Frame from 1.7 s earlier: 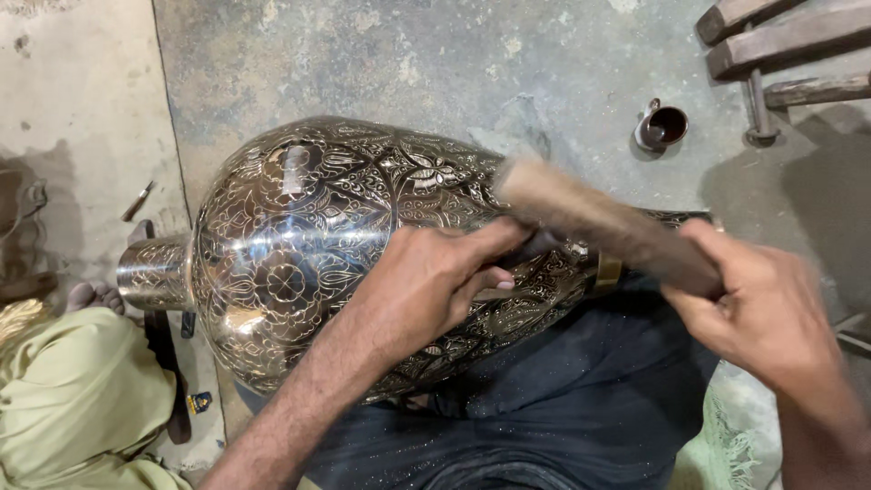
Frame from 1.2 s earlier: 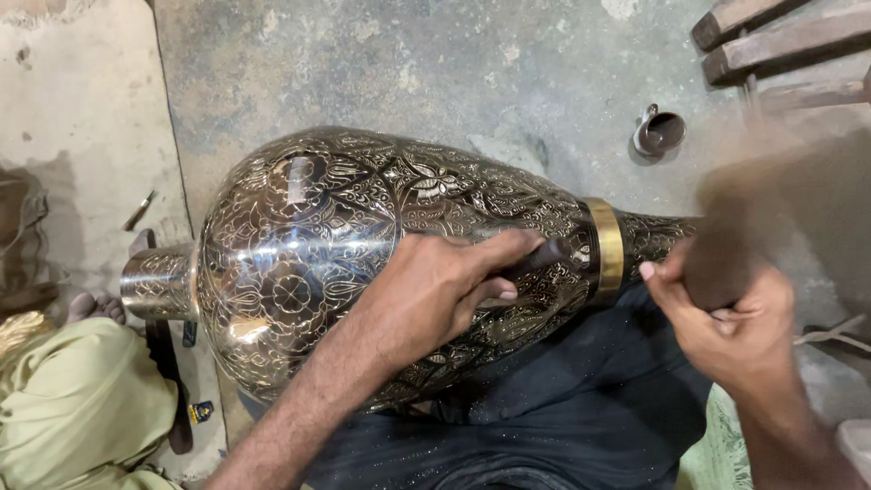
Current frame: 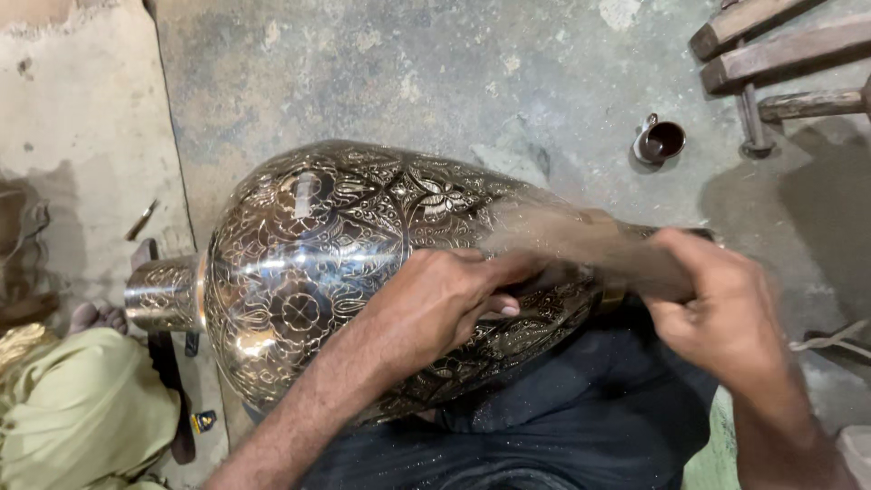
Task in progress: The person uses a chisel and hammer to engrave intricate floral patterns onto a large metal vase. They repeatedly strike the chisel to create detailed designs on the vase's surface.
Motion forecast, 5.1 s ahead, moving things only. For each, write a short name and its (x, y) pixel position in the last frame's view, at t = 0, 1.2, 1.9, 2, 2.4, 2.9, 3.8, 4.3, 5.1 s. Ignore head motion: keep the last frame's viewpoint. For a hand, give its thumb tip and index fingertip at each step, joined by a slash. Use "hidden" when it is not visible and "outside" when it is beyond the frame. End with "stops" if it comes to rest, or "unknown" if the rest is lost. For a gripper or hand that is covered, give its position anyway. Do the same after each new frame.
dark metal chisel: (533, 276) (536, 269) (282, 218) (222, 251) (293, 290) (445, 251) (460, 255) stops
wooden mallet stick: (592, 248) (592, 239) (582, 303) (524, 354) (629, 362) (596, 298) (717, 146) (692, 142) (567, 221)
left hand: (518, 306)/(536, 271) (523, 298)/(531, 260) (314, 250)/(291, 203) (265, 276)/(237, 233) (319, 329)/(295, 265) (441, 285)/(450, 240) (449, 289)/(455, 242) (450, 295)/(458, 244) (444, 287)/(455, 243)
right hand: (643, 272)/(650, 261) (656, 292)/(653, 260) (585, 396)/(591, 380) (540, 446)/(545, 426) (584, 421)/(590, 385) (602, 386)/(615, 361) (621, 269)/(629, 248) (617, 276)/(632, 250) (630, 291)/(638, 260)

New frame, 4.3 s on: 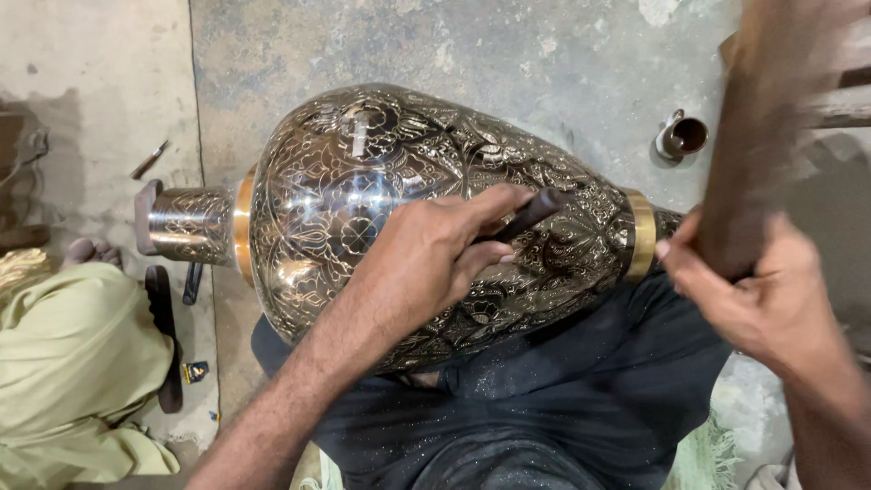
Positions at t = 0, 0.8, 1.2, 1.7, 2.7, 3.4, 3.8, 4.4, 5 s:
dark metal chisel: (531, 214) (527, 213) (520, 215) (518, 219) (516, 220) (511, 217) (509, 217) (321, 166) (506, 276)
wooden mallet stick: (755, 129) (608, 203) (747, 146) (728, 205) (771, 148) (587, 196) (786, 156) (520, 299) (597, 299)
left hand: (512, 252)/(525, 203) (506, 244)/(519, 204) (503, 248)/(513, 204) (504, 252)/(510, 210) (492, 254)/(504, 214) (498, 247)/(507, 207) (492, 253)/(498, 210) (368, 208)/(359, 177) (486, 295)/(510, 271)
right hand: (662, 253)/(680, 230) (664, 274)/(674, 245) (674, 256)/(688, 239) (658, 253)/(669, 242) (656, 259)/(676, 240) (659, 272)/(670, 239) (659, 251)/(678, 233) (560, 371)/(568, 348) (587, 396)/(597, 362)

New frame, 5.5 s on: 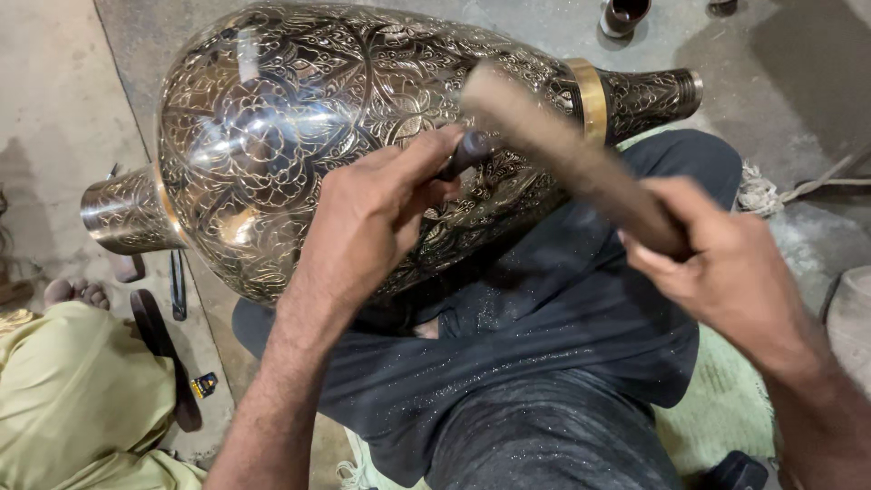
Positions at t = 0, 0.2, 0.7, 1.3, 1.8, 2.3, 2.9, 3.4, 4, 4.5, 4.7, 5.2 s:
wooden mallet stick: (577, 161) (686, 135) (542, 136) (641, 160) (538, 132) (658, 134) (562, 119) (719, 100) (571, 120) (691, 110) (652, 146) (739, 101)
right hand: (626, 248)/(633, 205) (625, 232)/(641, 188) (619, 224)/(621, 202) (615, 224)/(628, 186) (604, 206)/(615, 191) (601, 212)/(620, 191) (599, 215)/(618, 192) (601, 216)/(629, 204) (597, 211)/(616, 197) (591, 212)/(612, 198) (595, 212)/(615, 198) (599, 211)/(627, 197)

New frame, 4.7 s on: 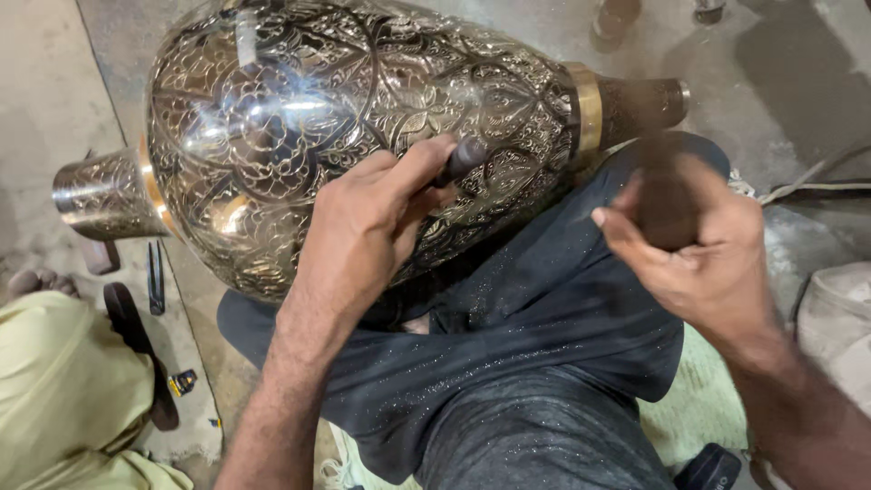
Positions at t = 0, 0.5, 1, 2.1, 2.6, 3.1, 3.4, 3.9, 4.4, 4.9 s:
dark metal chisel: (460, 159) (459, 154) (447, 147) (352, 78) (506, 164) (510, 161) (503, 174) (508, 167) (504, 177) (507, 168)
wooden mallet stick: (660, 157) (749, 115) (742, 115) (650, 149) (572, 188) (636, 205) (612, 177) (747, 173) (573, 186) (580, 175)
left hand: (443, 192)/(450, 144) (428, 188)/(451, 132) (409, 193)/(437, 125) (390, 131)/(373, 91) (473, 179)/(493, 161) (475, 183)/(490, 159) (473, 182)/(493, 164) (476, 186)/(496, 160) (475, 190)/(491, 170) (472, 184)/(495, 158)
right hand: (600, 221)/(621, 207) (604, 220)/(633, 206) (605, 219)/(635, 178) (607, 245)/(619, 191) (588, 278)/(603, 236) (610, 263)/(618, 227) (610, 262)/(628, 233) (600, 262)/(625, 272) (597, 266)/(611, 259) (598, 272)/(615, 271)

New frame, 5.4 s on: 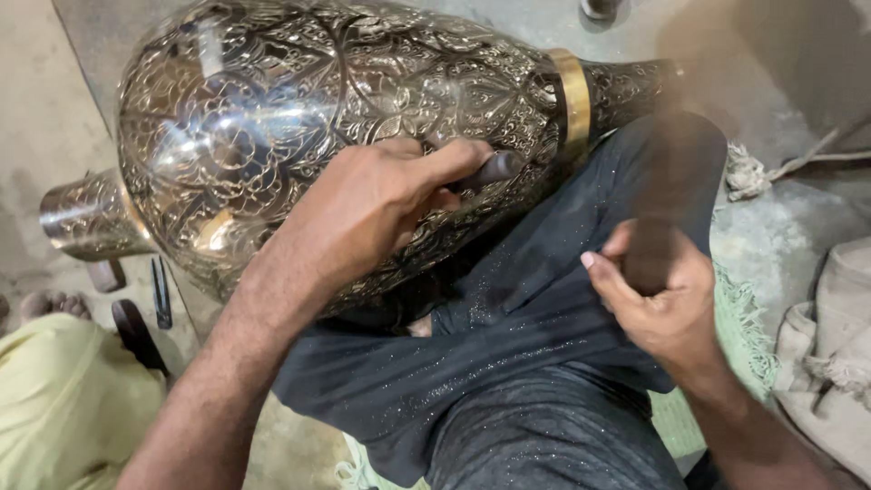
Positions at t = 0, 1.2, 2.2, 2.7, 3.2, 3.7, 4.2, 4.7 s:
dark metal chisel: (487, 171) (485, 170) (482, 162) (478, 159) (474, 165) (475, 149) (467, 147) (456, 156)
wooden mallet stick: (667, 184) (564, 179) (710, 143) (735, 154) (554, 168) (674, 180) (636, 183) (556, 148)
left hand: (460, 183)/(469, 166) (451, 188)/(470, 162) (451, 188)/(467, 154) (448, 183)/(468, 149) (447, 184)/(458, 159) (445, 179)/(457, 141) (433, 174)/(455, 144) (437, 186)/(444, 137)
right hand: (587, 255)/(613, 242) (579, 262)/(598, 254) (579, 247)/(608, 235) (584, 254)/(607, 248) (581, 255)/(605, 239) (589, 245)/(616, 225) (598, 235)/(622, 213) (596, 226)/(623, 213)

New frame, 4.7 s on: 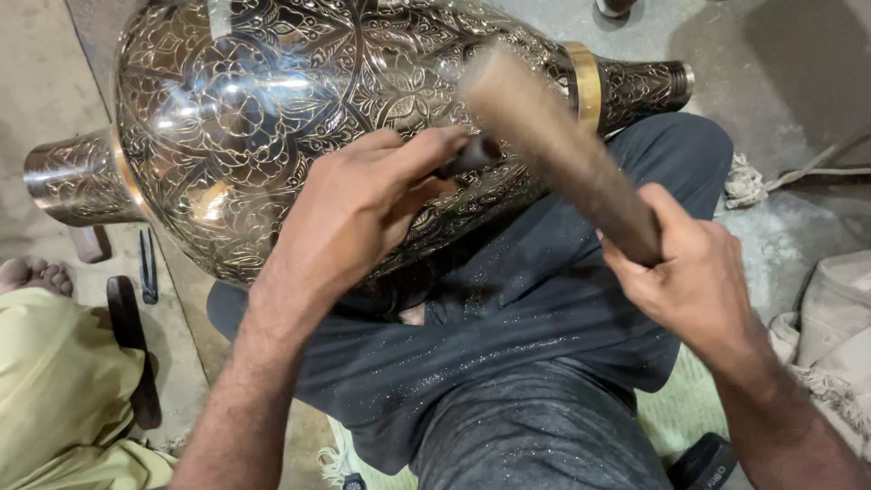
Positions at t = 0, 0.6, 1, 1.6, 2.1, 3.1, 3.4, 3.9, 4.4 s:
dark metal chisel: (470, 155) (363, 219) (387, 255) (361, 219) (386, 244) (389, 237) (311, 294) (179, 388) (108, 287)
wooden mallet stick: (565, 154) (554, 120) (460, 194) (329, 301) (394, 188) (366, 178) (413, 207) (721, 26) (704, 142)
left hand: (447, 184)/(459, 135) (399, 196)/(343, 194) (390, 194)/(353, 191) (402, 192)/(372, 193) (390, 182)/(352, 177) (399, 200)/(382, 185) (410, 193)/(393, 172) (225, 363)/(182, 370) (164, 311)/(105, 266)
right hand: (600, 234)/(627, 224) (678, 176)/(675, 122) (668, 182)/(625, 125) (588, 183)/(560, 137) (604, 146)/(604, 111) (649, 139)/(629, 87) (621, 134)/(596, 94) (669, 139)/(697, 125) (658, 235)/(649, 214)

